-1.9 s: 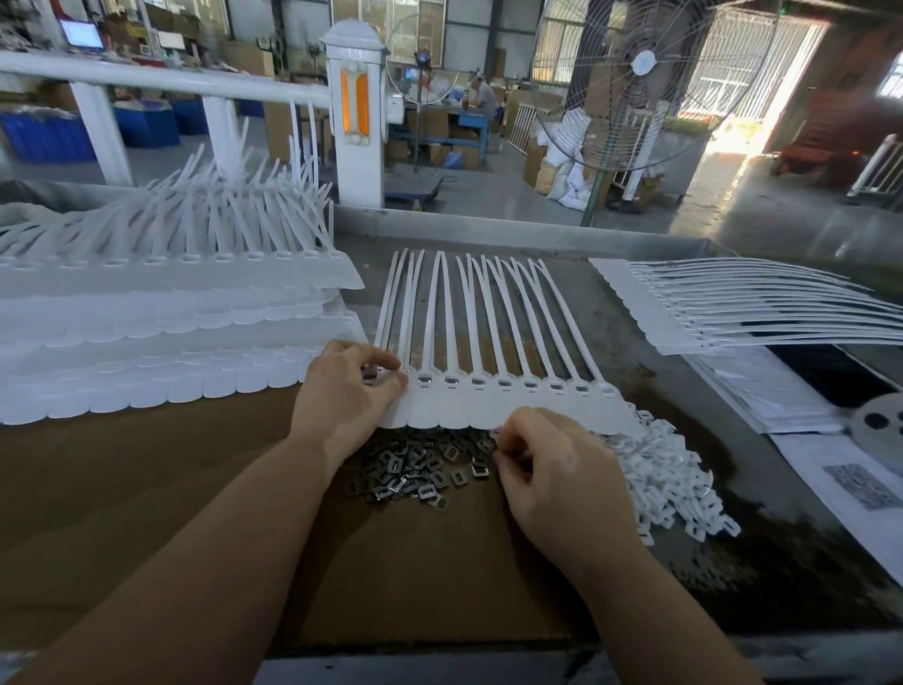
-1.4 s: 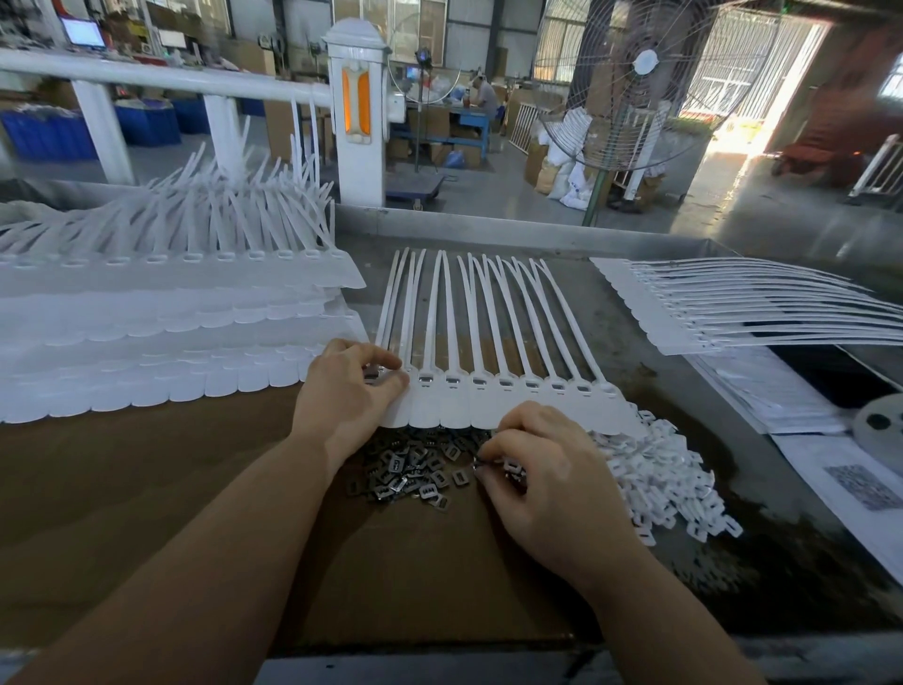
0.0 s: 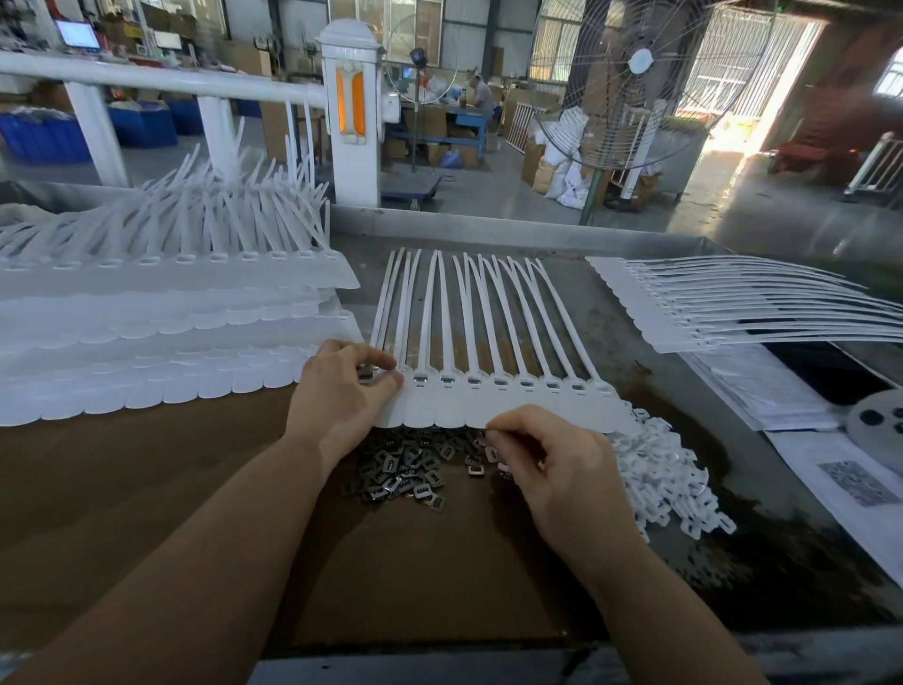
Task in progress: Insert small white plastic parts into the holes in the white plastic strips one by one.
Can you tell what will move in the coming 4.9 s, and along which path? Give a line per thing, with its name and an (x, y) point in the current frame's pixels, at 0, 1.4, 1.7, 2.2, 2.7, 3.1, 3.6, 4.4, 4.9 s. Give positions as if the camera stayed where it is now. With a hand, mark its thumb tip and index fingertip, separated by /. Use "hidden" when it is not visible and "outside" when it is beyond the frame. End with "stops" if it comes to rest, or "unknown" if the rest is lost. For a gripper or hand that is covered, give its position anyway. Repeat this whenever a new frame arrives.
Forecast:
small metal clip: (490, 434) (606, 382) (603, 384) (603, 385) (602, 387) (602, 387) (602, 387) (602, 387) hidden
small white plastic insert: hidden hidden hidden hidden hidden hidden hidden (475, 400) (434, 357)
left hand: (401, 369)/(397, 363) (401, 367)/(395, 360) (402, 368)/(396, 360) (400, 366)/(396, 358) (371, 356)/(392, 356) (341, 367)/(383, 352) (342, 362)/(383, 352) (473, 404)/(477, 390) (427, 358)/(438, 350)
right hand: (488, 433)/(487, 432) (611, 366)/(602, 378) (604, 375)/(597, 383) (533, 367)/(521, 363) (509, 406)/(501, 402) (535, 423)/(511, 424) (487, 450)/(490, 447) (477, 398)/(476, 393) (493, 413)/(483, 405)

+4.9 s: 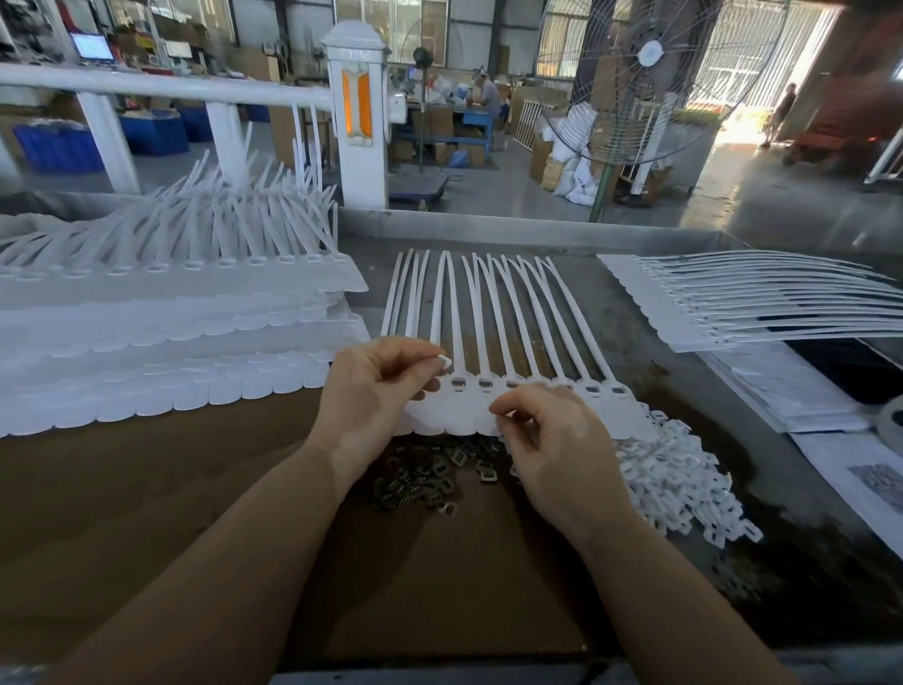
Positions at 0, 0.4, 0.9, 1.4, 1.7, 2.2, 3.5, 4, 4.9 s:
small white plastic insert: (444, 362) (439, 364) (434, 375) (444, 379) (451, 382) (417, 355) (377, 375) hidden hidden
left hand: (437, 362)/(448, 354) (438, 378)/(439, 361) (435, 375)/(439, 367) (474, 412)/(480, 403) (448, 375)/(457, 377) (411, 359)/(411, 348) (373, 363)/(377, 362) (378, 374)/(371, 358) (380, 380)/(377, 363)

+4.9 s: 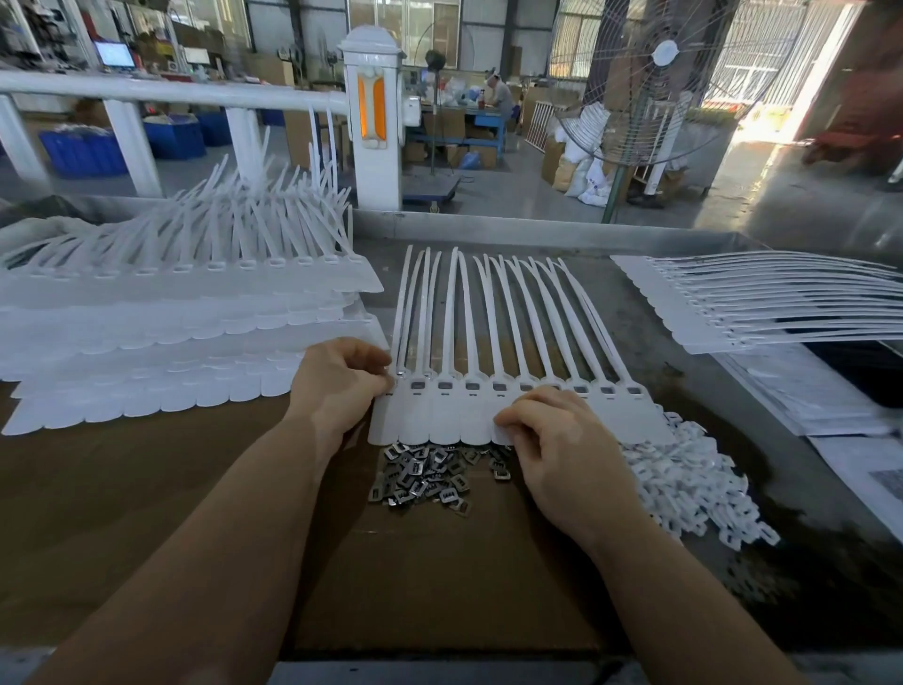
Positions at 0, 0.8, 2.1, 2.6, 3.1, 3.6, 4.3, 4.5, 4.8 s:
left hand: (394, 379)/(391, 362) (471, 400)/(468, 396) (483, 419)/(490, 385) (483, 422)/(489, 393) stops
right hand: (515, 425)/(499, 423) (536, 436)/(524, 438) (515, 445)/(522, 446) (512, 446)/(518, 448) stops

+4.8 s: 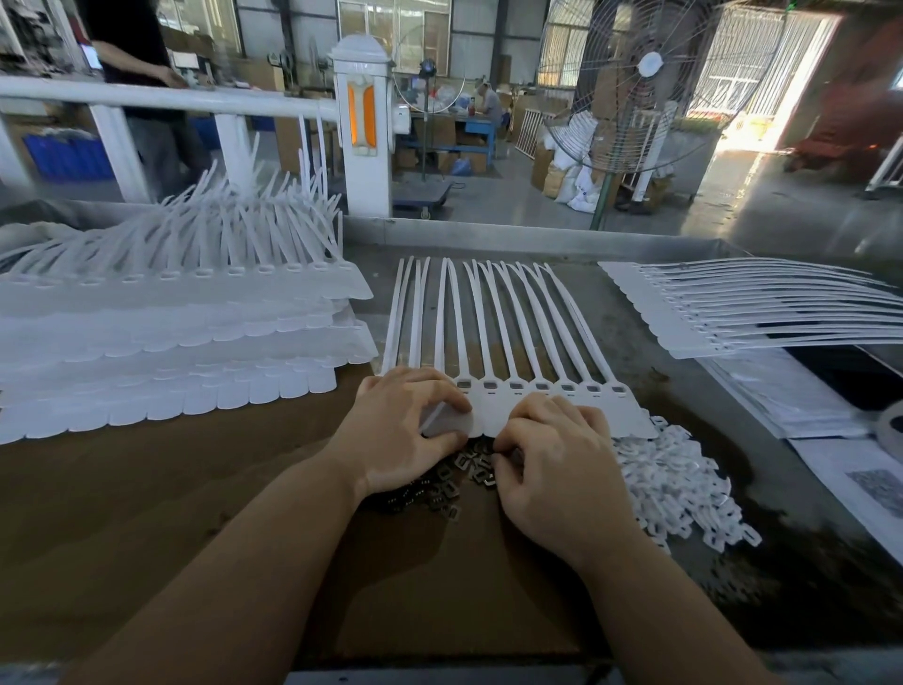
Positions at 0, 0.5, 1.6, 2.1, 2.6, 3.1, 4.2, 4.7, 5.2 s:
small white plastic insert: hidden hidden (492, 424) (405, 362) (408, 382) (413, 384) hidden hidden hidden
small white plastic insert: hidden hidden hidden hidden hidden hidden hidden (526, 459) (512, 443)
left hand: (469, 427)/(474, 401) (468, 427)/(473, 403) (491, 419)/(501, 412) (403, 355)/(407, 360) (410, 365)/(406, 372) (417, 374)/(405, 374) (545, 446)/(550, 431) (535, 460)/(529, 450) (515, 433)/(511, 431)
right hand: (499, 455)/(505, 458) (529, 446)/(522, 443) (498, 429)/(498, 421) (491, 438)/(487, 417) (491, 455)/(482, 436) (491, 448)/(482, 426) (571, 384)/(558, 392) (565, 389)/(553, 392) (556, 390)/(547, 393)

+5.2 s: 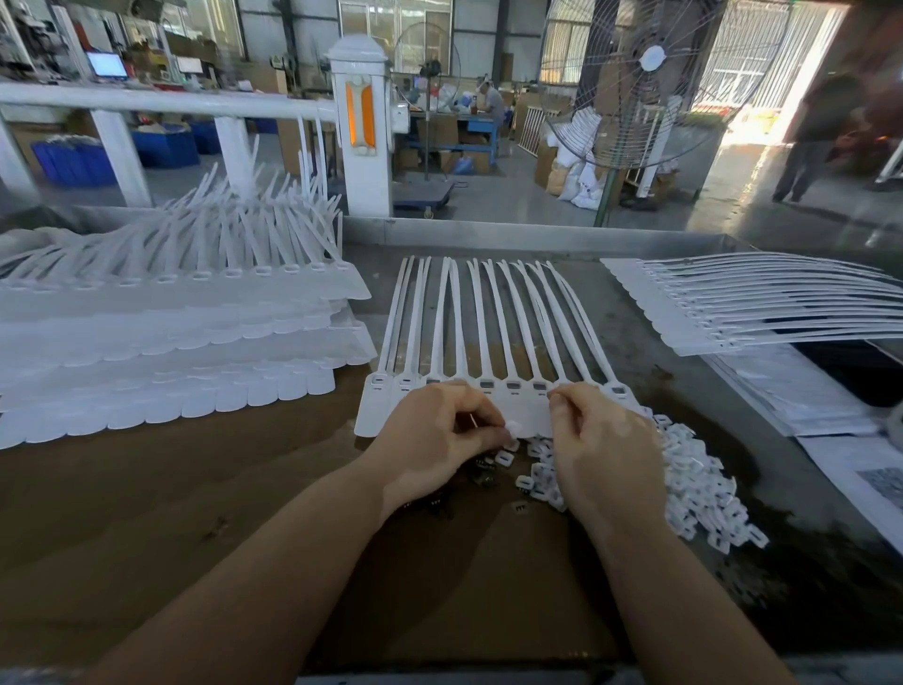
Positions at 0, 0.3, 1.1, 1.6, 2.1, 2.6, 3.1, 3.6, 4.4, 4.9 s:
small white plastic insert: (511, 443) (505, 420) (509, 414) (444, 367) (434, 378) hidden hidden hidden hidden hidden
left hand: (514, 434)/(510, 431) (513, 423)/(513, 421) (514, 424)/(509, 421) (444, 360)/(454, 359) (439, 362)/(441, 365) (440, 376)/(435, 362) (455, 375)/(464, 373) (521, 434)/(528, 430) (461, 364)/(465, 368) (463, 373)/(468, 372)
right hand: (555, 390)/(547, 393) (509, 421)/(501, 416) (513, 413)/(499, 410) (522, 423)/(509, 423) (524, 424)/(510, 420) (524, 420)/(507, 417) (531, 399)/(522, 390) (533, 404)/(522, 394) stops

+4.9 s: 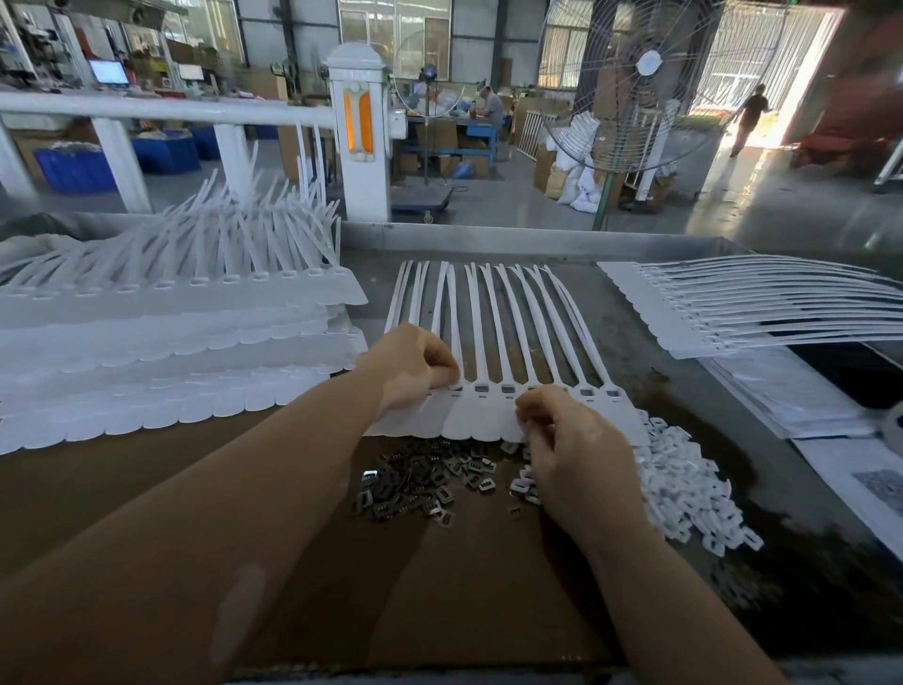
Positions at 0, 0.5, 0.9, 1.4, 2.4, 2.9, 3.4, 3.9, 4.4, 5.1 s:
small white plastic insert: hidden hidden hidden hidden hidden hidden (507, 427) (477, 393) (472, 392) (463, 383)
left hand: (458, 377)/(463, 376) (462, 379)/(464, 376) (456, 380)/(459, 379) (459, 382)/(455, 364) (515, 420)/(529, 432) (548, 453)/(553, 443) (515, 424)/(518, 425) (480, 391)/(494, 385) (475, 388)/(492, 378) (457, 373)/(462, 372)
right hand: (524, 411)/(514, 402) (525, 409)/(515, 400) (525, 413)/(515, 400) (523, 412)/(513, 399) (548, 406)/(536, 397) stops

